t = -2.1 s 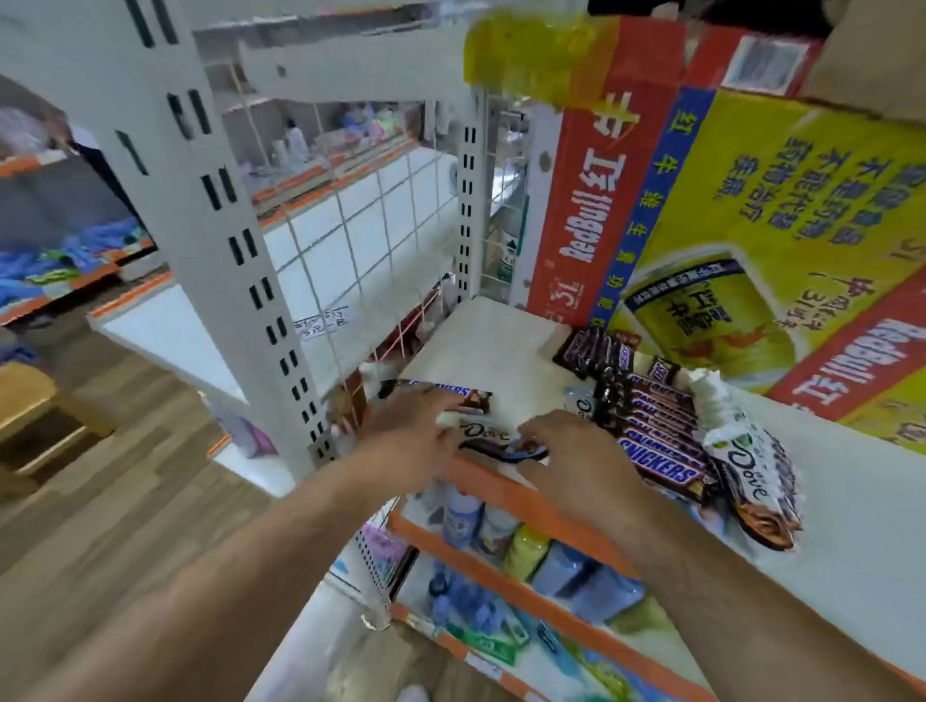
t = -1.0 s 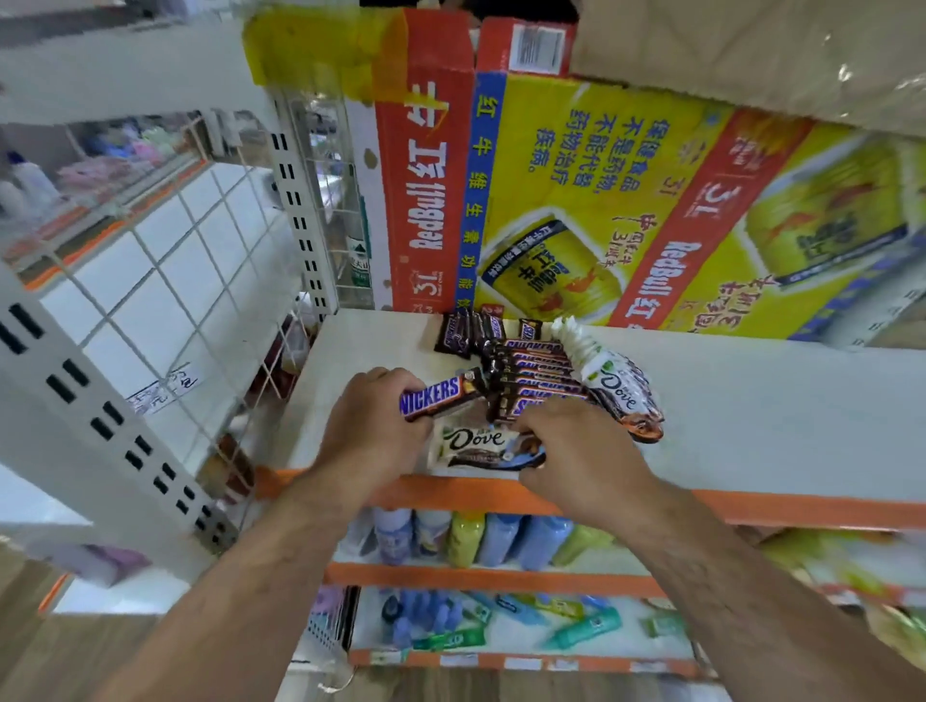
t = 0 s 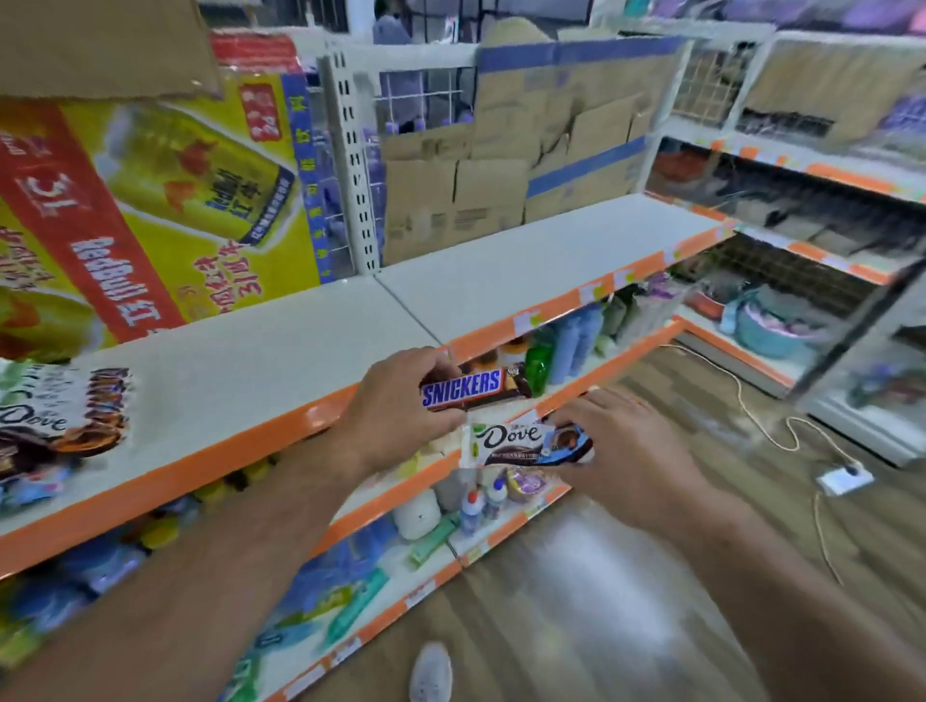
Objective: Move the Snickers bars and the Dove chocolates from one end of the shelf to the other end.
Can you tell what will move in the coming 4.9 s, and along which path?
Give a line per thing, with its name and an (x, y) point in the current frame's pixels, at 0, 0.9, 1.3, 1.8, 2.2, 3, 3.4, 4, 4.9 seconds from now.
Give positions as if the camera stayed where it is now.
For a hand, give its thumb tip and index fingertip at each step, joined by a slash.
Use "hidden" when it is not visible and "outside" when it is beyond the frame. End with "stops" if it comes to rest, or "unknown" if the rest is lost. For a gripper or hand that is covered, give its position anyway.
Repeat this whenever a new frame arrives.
Snickers bar: (466, 388) (660, 247) (698, 216) (668, 211) (616, 210) (597, 214) stops
white and blue Dove chocolate: (527, 443) (706, 286) (749, 243) (726, 221) (679, 206) (656, 204) (635, 205) stops
left hand: (463, 421)/(459, 384) (653, 261)/(658, 242) (702, 227)/(699, 213) (673, 216)/(671, 204) (622, 210)/(619, 202) (612, 208)/(601, 204) (641, 228)/(625, 225) (642, 226)/(625, 222) (654, 247)/(612, 244)
right hand: (561, 474)/(556, 429) (733, 302)/(727, 287) (772, 253)/(765, 242) (745, 226)/(735, 217) (697, 208)/(685, 200) (672, 204)/(660, 200) (650, 205)/(642, 203) (644, 204)/(635, 204) (662, 245)/(632, 234)

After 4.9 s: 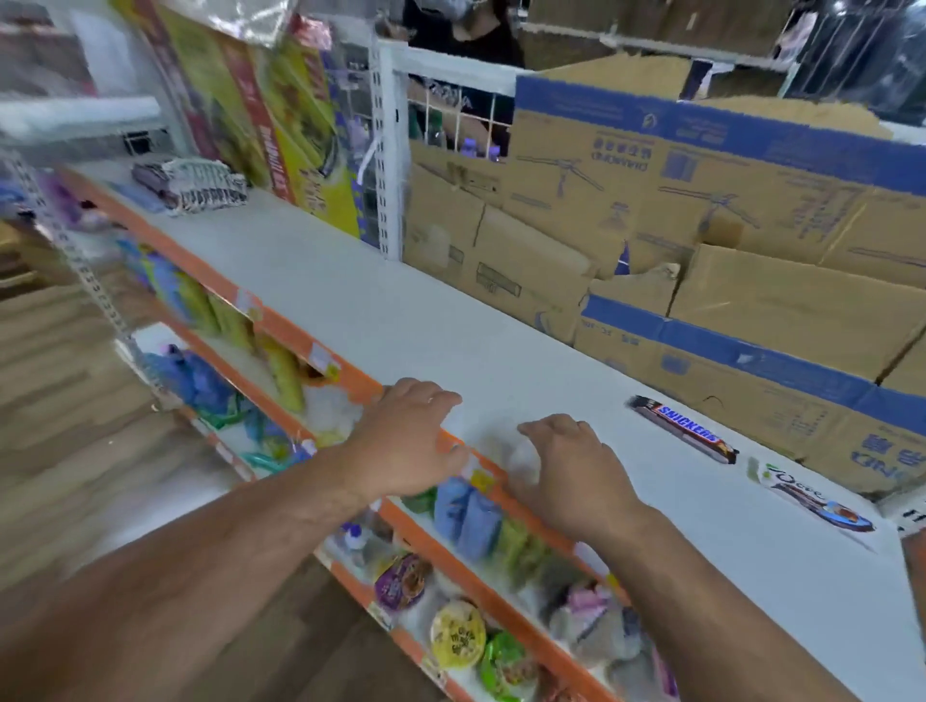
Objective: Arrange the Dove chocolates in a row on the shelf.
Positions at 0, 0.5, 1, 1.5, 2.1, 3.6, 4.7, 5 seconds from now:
Snickers bar: (145, 180) (145, 180) (145, 180) (145, 180) (150, 183) (206, 233) (560, 388) (631, 419)
white and orange Dove chocolate: hidden hidden (184, 198) (184, 198) (187, 186) (205, 286) (516, 445) (613, 478)
left hand: (467, 446)/(462, 394) (161, 362)/(156, 316) (93, 268)/(94, 250) (116, 202)/(115, 183) (128, 188)/(140, 175) (179, 239)/(196, 222) (527, 392)/(548, 375) (605, 420)/(625, 404)
right hand: (502, 471)/(514, 422) (197, 376)/(227, 336) (126, 264)/(146, 249) (131, 199)/(150, 193) (143, 189)/(172, 178) (181, 292)/(208, 273) (518, 470)/(542, 442) (626, 508)/(640, 475)

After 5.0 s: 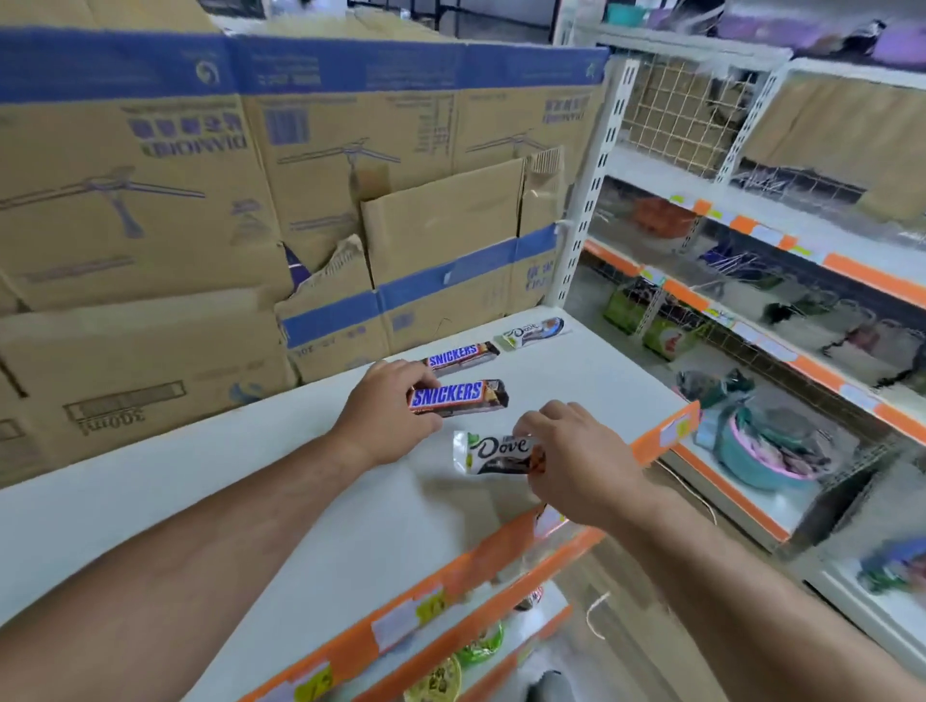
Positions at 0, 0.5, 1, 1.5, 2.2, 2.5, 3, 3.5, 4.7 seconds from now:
Snickers bar: (451, 395) (463, 361) stops
white and orange Dove chocolate: (509, 454) (551, 392) (542, 377) (545, 355) (534, 335) stops
left hand: (440, 418)/(439, 389) (458, 376)/(457, 354) (450, 373)/(452, 359) (461, 374)/(453, 347) (529, 396)/(514, 385) (530, 394)/(515, 384) (495, 431)/(447, 409) outside unknown
right hand: (541, 463)/(514, 429) (586, 388)/(559, 371) (575, 371)/(547, 356) (574, 353)/(550, 339) (557, 335)/(552, 333) (559, 338)/(541, 327) (533, 420)/(513, 398) outside/(209, 651) unknown

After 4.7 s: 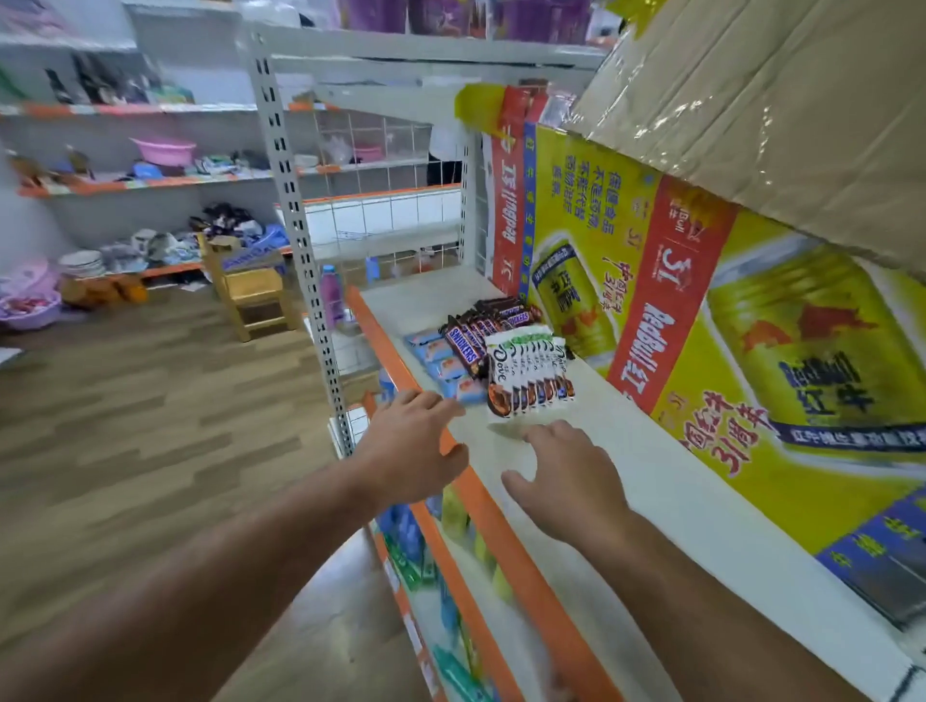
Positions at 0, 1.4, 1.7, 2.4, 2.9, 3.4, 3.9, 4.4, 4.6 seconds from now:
Snickers bar: (462, 346) (493, 343) (525, 413) outside hidden hidden hidden hidden hidden
white and orange Dove chocolate: (501, 376) (505, 400) (541, 499) outside hidden hidden hidden hidden hidden
left hand: (464, 446)/(462, 406) (499, 358)/(509, 348) (513, 438)/(543, 413) outside unknown
right hand: (506, 463)/(521, 431) (519, 435)/(540, 414) (557, 548)/(577, 510) unknown

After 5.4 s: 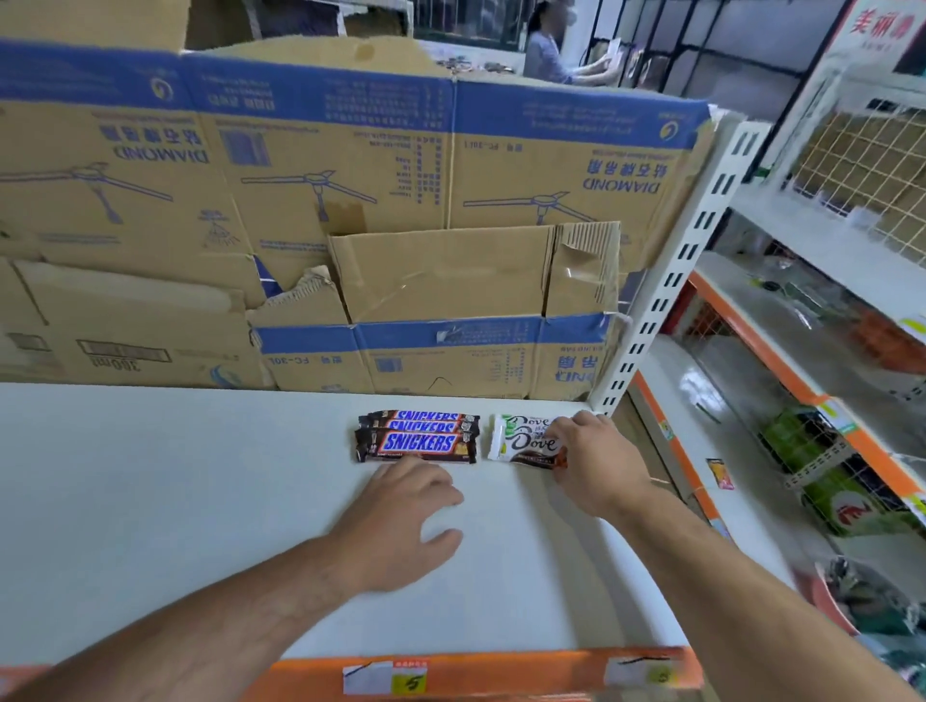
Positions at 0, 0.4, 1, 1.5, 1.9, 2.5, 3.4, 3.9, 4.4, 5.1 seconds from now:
left hand: (458, 533)/(460, 503) (457, 534)/(461, 502) (436, 544)/(431, 508) outside outside outside outside outside outside outside
right hand: (563, 463)/(548, 434) (560, 463)/(546, 433) (500, 508)/(502, 473) (102, 619)/(115, 538) outside outside outside outside outside outside

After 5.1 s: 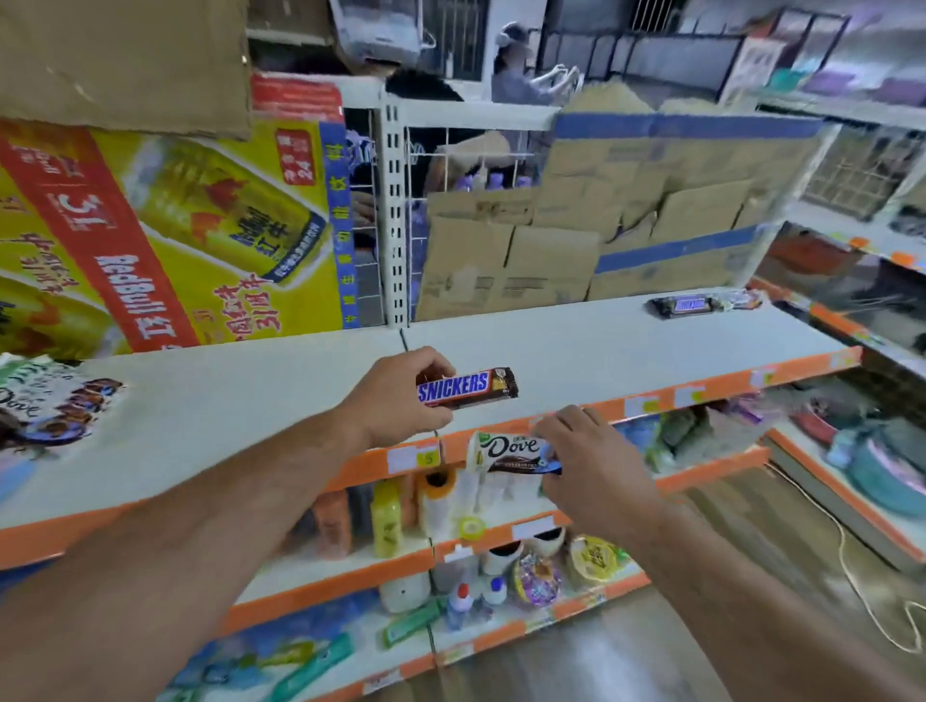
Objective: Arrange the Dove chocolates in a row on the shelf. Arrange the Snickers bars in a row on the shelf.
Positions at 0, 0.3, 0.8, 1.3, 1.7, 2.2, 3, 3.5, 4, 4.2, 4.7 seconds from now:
Snickers bar: (459, 388) (578, 370) (683, 321) (710, 307) (706, 305) (695, 306) (690, 308) (690, 308) (690, 308) (690, 308) hidden
white and blue Dove chocolate: (521, 452) (621, 434) (710, 370) (734, 344) (747, 328) (753, 324) (741, 309) (742, 308) (742, 308) (742, 308) hidden
left hand: (447, 419)/(452, 382) (562, 398)/(566, 366) (668, 342)/(673, 324) (710, 322)/(702, 309) (701, 316)/(699, 304) (690, 311)/(685, 300) (731, 325)/(723, 322) (733, 329)/(721, 324) (657, 351)/(628, 331) (606, 370)/(573, 348) (439, 430)/(393, 407)
right hand: (554, 470)/(535, 434) (656, 455)/(638, 420) (734, 381)/(719, 360) (761, 350)/(746, 336) (776, 332)/(760, 321) (782, 325)/(765, 317) (764, 311)/(751, 305) (758, 324)/(754, 317) (696, 346)/(682, 336) (648, 363)/(624, 339) (481, 416)/(454, 381)

